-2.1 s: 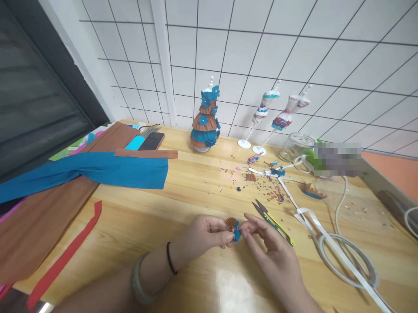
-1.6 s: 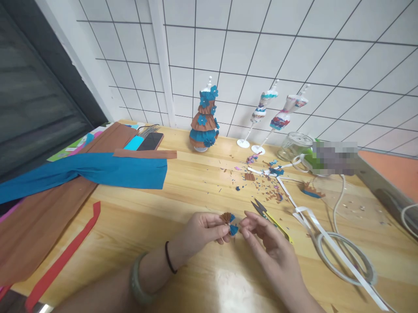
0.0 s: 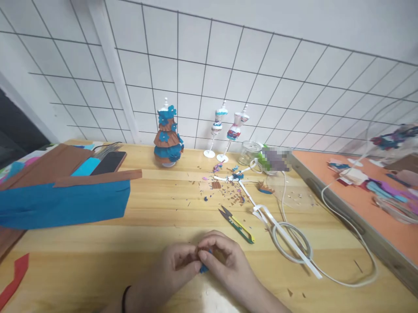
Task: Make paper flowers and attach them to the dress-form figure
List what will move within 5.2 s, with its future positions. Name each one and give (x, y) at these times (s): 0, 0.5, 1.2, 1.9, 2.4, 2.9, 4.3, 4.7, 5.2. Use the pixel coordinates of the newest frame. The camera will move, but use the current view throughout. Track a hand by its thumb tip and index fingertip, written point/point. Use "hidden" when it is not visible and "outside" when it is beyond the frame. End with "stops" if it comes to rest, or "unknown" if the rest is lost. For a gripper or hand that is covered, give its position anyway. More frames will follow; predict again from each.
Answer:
blue and brown pleated paper flower: (202, 263) (200, 257) (195, 255) (198, 245) (194, 247) (194, 251) (195, 259) (197, 261) (198, 261)
left hand: (205, 262)/(204, 273) (199, 247)/(195, 269) (192, 238)/(203, 252) (199, 252)/(198, 234) (193, 245)/(191, 223) (190, 254)/(195, 224) (197, 248)/(194, 227) (198, 249)/(196, 229) (196, 260)/(199, 234)
right hand: (200, 253)/(198, 254) (203, 248)/(201, 250) (203, 250)/(200, 248) (205, 243)/(205, 244) (200, 250)/(201, 243) (202, 249)/(200, 258) (202, 248)/(202, 238) (203, 247)/(203, 237) (199, 252)/(200, 238)

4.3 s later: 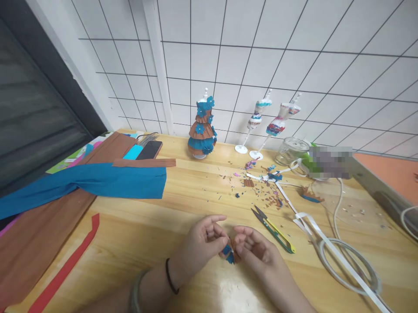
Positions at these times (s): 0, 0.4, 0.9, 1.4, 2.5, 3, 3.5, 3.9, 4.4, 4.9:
blue and brown pleated paper flower: (229, 251) (231, 253) (232, 254) (231, 251) (230, 251) (230, 251) (232, 252) (232, 255) (235, 247) (231, 241)
left hand: (232, 242)/(227, 220) (234, 243)/(229, 223) (230, 252)/(232, 228) (231, 246)/(230, 224) (225, 251)/(230, 226) (226, 249)/(229, 224) (231, 251)/(232, 228) (233, 245)/(229, 222) (223, 224)/(225, 237) (234, 242)/(228, 224)

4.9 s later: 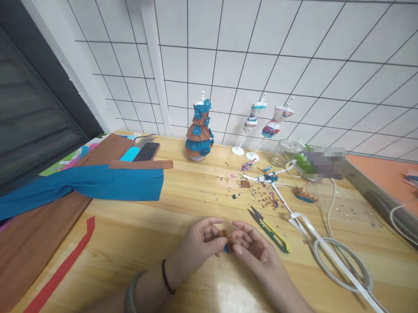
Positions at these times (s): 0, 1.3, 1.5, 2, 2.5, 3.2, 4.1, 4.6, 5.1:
blue and brown pleated paper flower: (227, 242) (229, 251) (228, 247) (228, 236) (229, 240) (229, 242) (222, 232) (218, 228) (218, 229)
yellow and green thread snips: (268, 230) (268, 230) (268, 230) (268, 230) (268, 230) (268, 230) (259, 223) (235, 241) (236, 240)
left hand: (231, 243)/(225, 225) (234, 244)/(228, 230) (228, 234)/(224, 227) (230, 241)/(224, 228) (226, 245)/(226, 225) (230, 248)/(226, 224) (223, 234)/(215, 211) (211, 233)/(215, 211) (211, 233)/(215, 211)
right hand: (237, 245)/(235, 226) (246, 236)/(243, 246) (264, 225)/(257, 237) (238, 242)/(239, 222) (235, 241)/(235, 226) (231, 244)/(232, 229) (267, 227)/(260, 218) (237, 252)/(232, 233) (236, 250)/(230, 233)

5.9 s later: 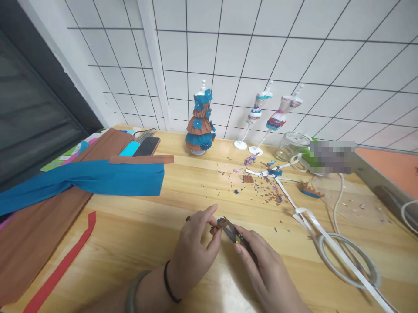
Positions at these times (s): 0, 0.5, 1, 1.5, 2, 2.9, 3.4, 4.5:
blue and brown pleated paper flower: (219, 225) (218, 227) (218, 228) (218, 228) (219, 228) (222, 225) (231, 240) (233, 238)
yellow and green thread snips: (239, 238) (239, 239) (239, 238) (239, 237) (240, 239) (262, 219) (267, 225) (267, 225)
left hand: (212, 229)/(216, 208) (212, 230)/(217, 210) (212, 230)/(217, 210) (213, 229)/(218, 211) (213, 230)/(219, 212) (222, 222)/(212, 204) (231, 247)/(226, 217) (228, 231)/(218, 208)
right hand: (239, 247)/(231, 228) (240, 247)/(231, 228) (240, 248)/(232, 232) (241, 248)/(232, 232) (242, 248)/(232, 233) (264, 223)/(262, 213) (236, 243)/(232, 224) (239, 236)/(236, 223)

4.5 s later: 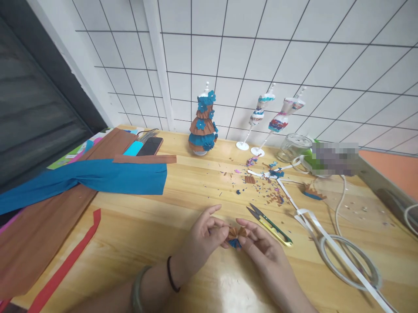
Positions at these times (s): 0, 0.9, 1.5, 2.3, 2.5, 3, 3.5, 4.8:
left hand: (230, 230)/(220, 208) (231, 242)/(225, 212) (227, 240)/(223, 210) (229, 245)/(224, 210) (230, 244)/(224, 210) (228, 246)/(225, 212) (226, 239)/(221, 208) (231, 241)/(223, 211)
right hand: (240, 235)/(237, 222) (239, 233)/(229, 226) (237, 236)/(229, 227) (239, 234)/(239, 223) (238, 235)/(239, 224) (234, 241)/(234, 225) (231, 242)/(231, 228) (236, 239)/(234, 231)

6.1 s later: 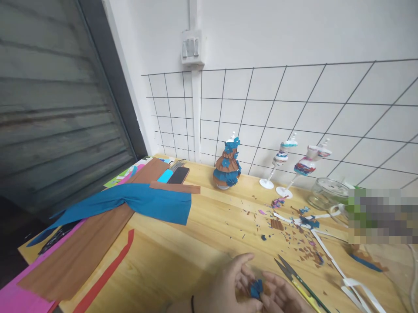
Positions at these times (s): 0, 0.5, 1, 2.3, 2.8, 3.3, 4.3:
blue and brown pleated paper flower: (259, 289) hidden hidden (211, 185) (210, 181) (209, 179) (212, 180)
left hand: (256, 308)/(253, 257) (214, 182)/(213, 185) (217, 179)/(214, 176) (212, 179)/(209, 175) (207, 176)/(209, 177) unknown

